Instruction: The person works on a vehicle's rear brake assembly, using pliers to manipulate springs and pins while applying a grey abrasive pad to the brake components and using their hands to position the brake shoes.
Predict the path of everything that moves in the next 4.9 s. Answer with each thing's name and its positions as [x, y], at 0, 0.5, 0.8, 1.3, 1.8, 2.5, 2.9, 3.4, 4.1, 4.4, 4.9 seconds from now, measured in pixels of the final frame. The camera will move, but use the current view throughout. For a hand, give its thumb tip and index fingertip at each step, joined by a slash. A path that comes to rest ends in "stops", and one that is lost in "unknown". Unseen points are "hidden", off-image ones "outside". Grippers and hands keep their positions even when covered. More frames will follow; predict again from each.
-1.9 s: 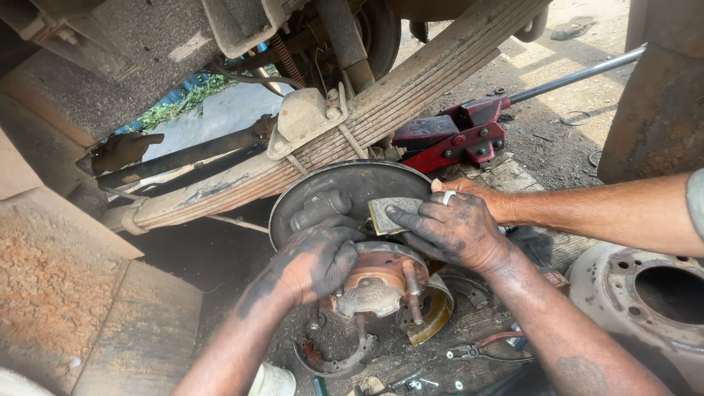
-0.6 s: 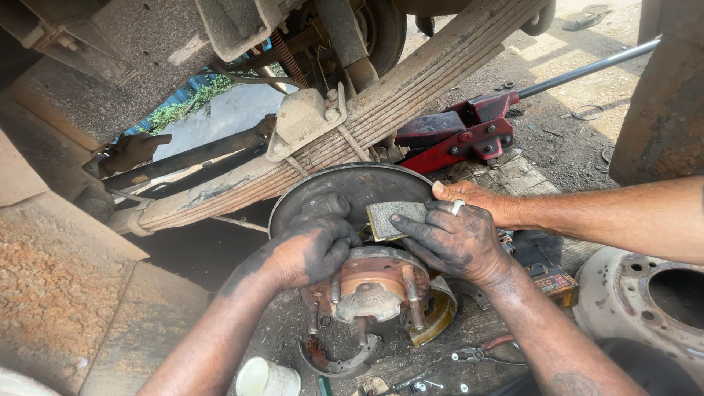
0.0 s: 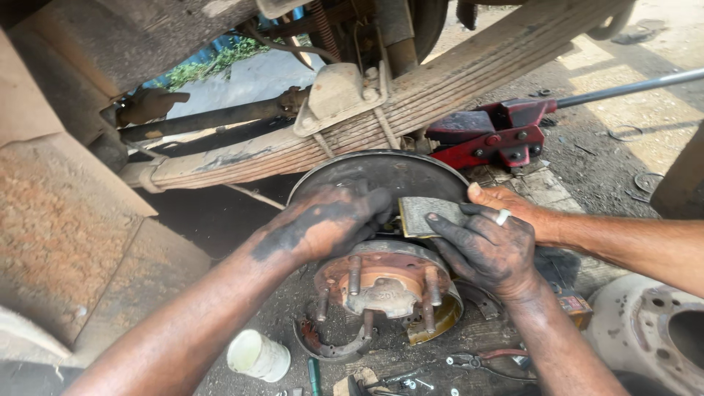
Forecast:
coil brake return spring: hidden [391, 226] [393, 229] hidden hidden hidden hidden [360, 227] [359, 222] [359, 228] [355, 218]
left hand: [372, 223]/[377, 215] [375, 230]/[382, 227] [378, 237]/[402, 221] [376, 240]/[394, 226] [374, 231]/[392, 218] [362, 221]/[379, 215] [366, 217]/[383, 203] [327, 239]/[329, 247] [333, 226]/[337, 228] [333, 230]/[339, 231] [326, 225]/[333, 224]
right hand: [436, 236]/[432, 219] [438, 238]/[435, 224] [436, 236]/[439, 226] [434, 236]/[440, 229] [437, 237]/[446, 231] [433, 239]/[443, 222] [422, 245]/[422, 190] [436, 240]/[436, 191] [426, 242]/[431, 192] [426, 240]/[430, 189] [436, 239]/[437, 188]

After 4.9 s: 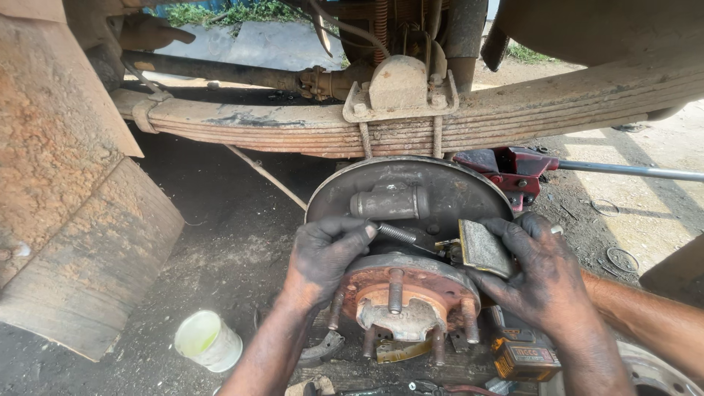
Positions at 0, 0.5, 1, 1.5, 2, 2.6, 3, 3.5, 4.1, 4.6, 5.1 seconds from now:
curved brake shoe with grey lining: [485, 249] [489, 252] [472, 250] [484, 258] [500, 270] [505, 272] [503, 275] [506, 271] [504, 273] [505, 278] [514, 277]
coil brake return spring: [397, 233] [412, 222] [387, 234] [401, 237] [412, 247] [435, 237] [429, 243] [420, 244] [460, 266] hidden hidden
left hand: [369, 234]/[373, 234] [395, 205]/[396, 209] [364, 244]/[357, 231] [361, 253]/[377, 237] [375, 247]/[391, 233] [397, 224]/[411, 217] [395, 222]/[405, 219] [362, 246]/[390, 237] [455, 261]/[470, 251] [459, 273]/[476, 259] [460, 242]/[469, 239]
right hand: [475, 276]/[491, 225] [480, 281]/[494, 225] [464, 277]/[479, 226] [473, 284]/[494, 236] [486, 287]/[512, 243] [486, 292]/[521, 250] [475, 292]/[521, 254] [473, 291]/[523, 254] [482, 295]/[523, 263] [490, 298]/[522, 266] [499, 287]/[525, 256]

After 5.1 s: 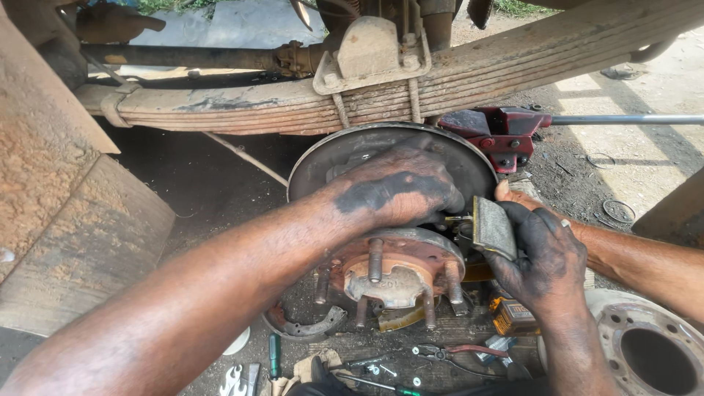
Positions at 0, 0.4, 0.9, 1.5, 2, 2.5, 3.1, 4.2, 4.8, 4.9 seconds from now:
curved brake shoe with grey lining: [494, 229] [500, 228] [498, 229] [515, 234] [511, 233] [510, 233] [498, 230] [495, 224] [456, 177] [454, 178]
coil brake return spring: hidden hidden [433, 221] hidden hidden hidden hidden hidden [255, 330] [253, 324]
left hand: [436, 199]/[446, 196] [440, 191]/[447, 190] [435, 177]/[437, 179] [476, 170]/[469, 176] [474, 169]/[467, 173] [491, 174]/[477, 178] [487, 154]/[503, 144] [497, 88]/[485, 39] [233, 332]/[230, 328] [251, 334]/[248, 327]
right hand: [480, 241]/[503, 207] [487, 238]/[505, 205] [491, 238]/[502, 206] [504, 236]/[519, 215] [499, 241]/[512, 207] [498, 243]/[512, 210] [489, 244]/[502, 212] [486, 238]/[505, 197] [452, 197]/[469, 165] [452, 196]/[466, 164]

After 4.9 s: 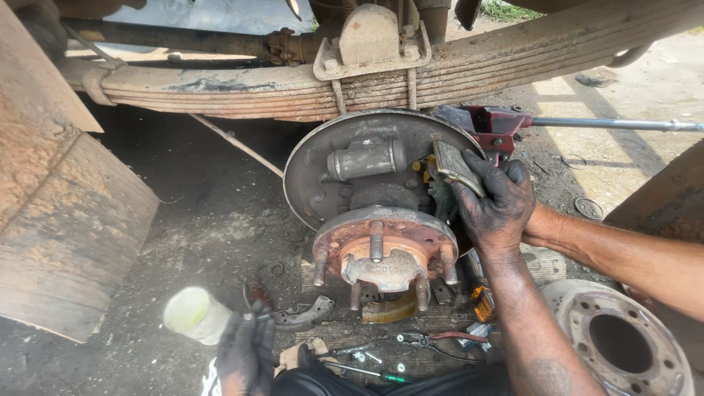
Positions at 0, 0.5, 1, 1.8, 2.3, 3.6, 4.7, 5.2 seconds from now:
curved brake shoe with grey lining: [458, 169] [462, 167] [469, 172] [464, 175] [463, 175] [459, 178] [464, 177] [471, 174]
coil brake return spring: [252, 308] [293, 269] [363, 204] [415, 187] [424, 190] [404, 189] [422, 186] [415, 187]
left hand: [250, 317]/[247, 310] [292, 326]/[299, 319] [339, 227]/[341, 207] [397, 184]/[400, 181] [404, 189]/[403, 185] [351, 211]/[360, 202] [357, 211]/[369, 200] [352, 200]/[358, 188]
right hand: [454, 187]/[470, 156] [459, 184]/[476, 153] [464, 189]/[483, 159] [447, 199]/[480, 167] [437, 203]/[477, 169] [432, 204]/[476, 167] [434, 207]/[479, 170] [493, 187]/[490, 176]

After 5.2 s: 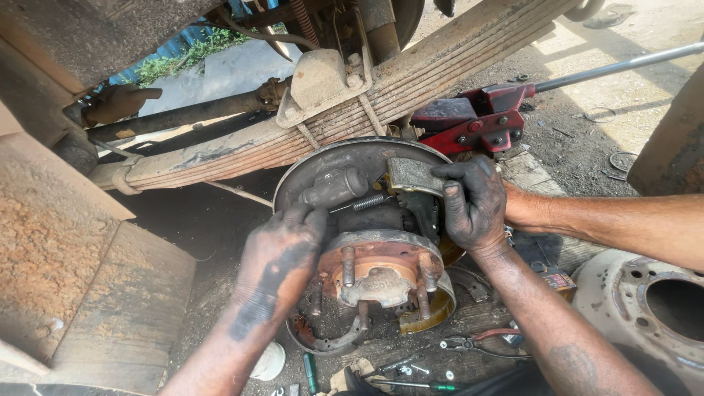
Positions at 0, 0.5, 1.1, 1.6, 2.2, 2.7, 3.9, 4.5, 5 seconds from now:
curved brake shoe with grey lining: [418, 176] [412, 179] [416, 169] [434, 183] [461, 190] [462, 189] [461, 182] [452, 185] [445, 203]
coil brake return spring: [367, 202] hidden hidden [411, 371] stops
left hand: [314, 229]/[316, 217] [291, 283]/[286, 278] [419, 381]/[409, 372] [434, 189]/[461, 152] [426, 182]/[440, 169] [424, 184]/[437, 167] [431, 181]/[444, 172] [420, 182]/[429, 174] [417, 170]/[422, 171]
right hand: [438, 184]/[439, 172] [425, 191]/[430, 170] [423, 177]/[427, 157] [458, 165]/[457, 149] [479, 177]/[452, 195] [473, 182]/[452, 204] [489, 167]/[463, 175] [539, 185]/[517, 182] [569, 227]/[563, 222]

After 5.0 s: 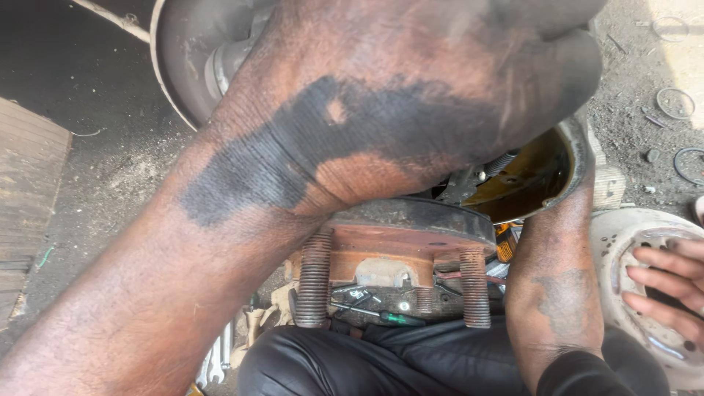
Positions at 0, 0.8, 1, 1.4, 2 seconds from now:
curved brake shoe with grey lining: [556, 165] [534, 104] [487, 89] [471, 72] [441, 40]
left hand: [511, 61]/[522, 65] [510, 69]/[524, 54] [560, 46]/outside [612, 156]/[613, 90] [581, 140]/[582, 128]
right hand: [616, 183]/[601, 170] [534, 185]/[502, 113] [531, 183]/[495, 106] [501, 184]/[495, 119] [523, 177]/[501, 122]

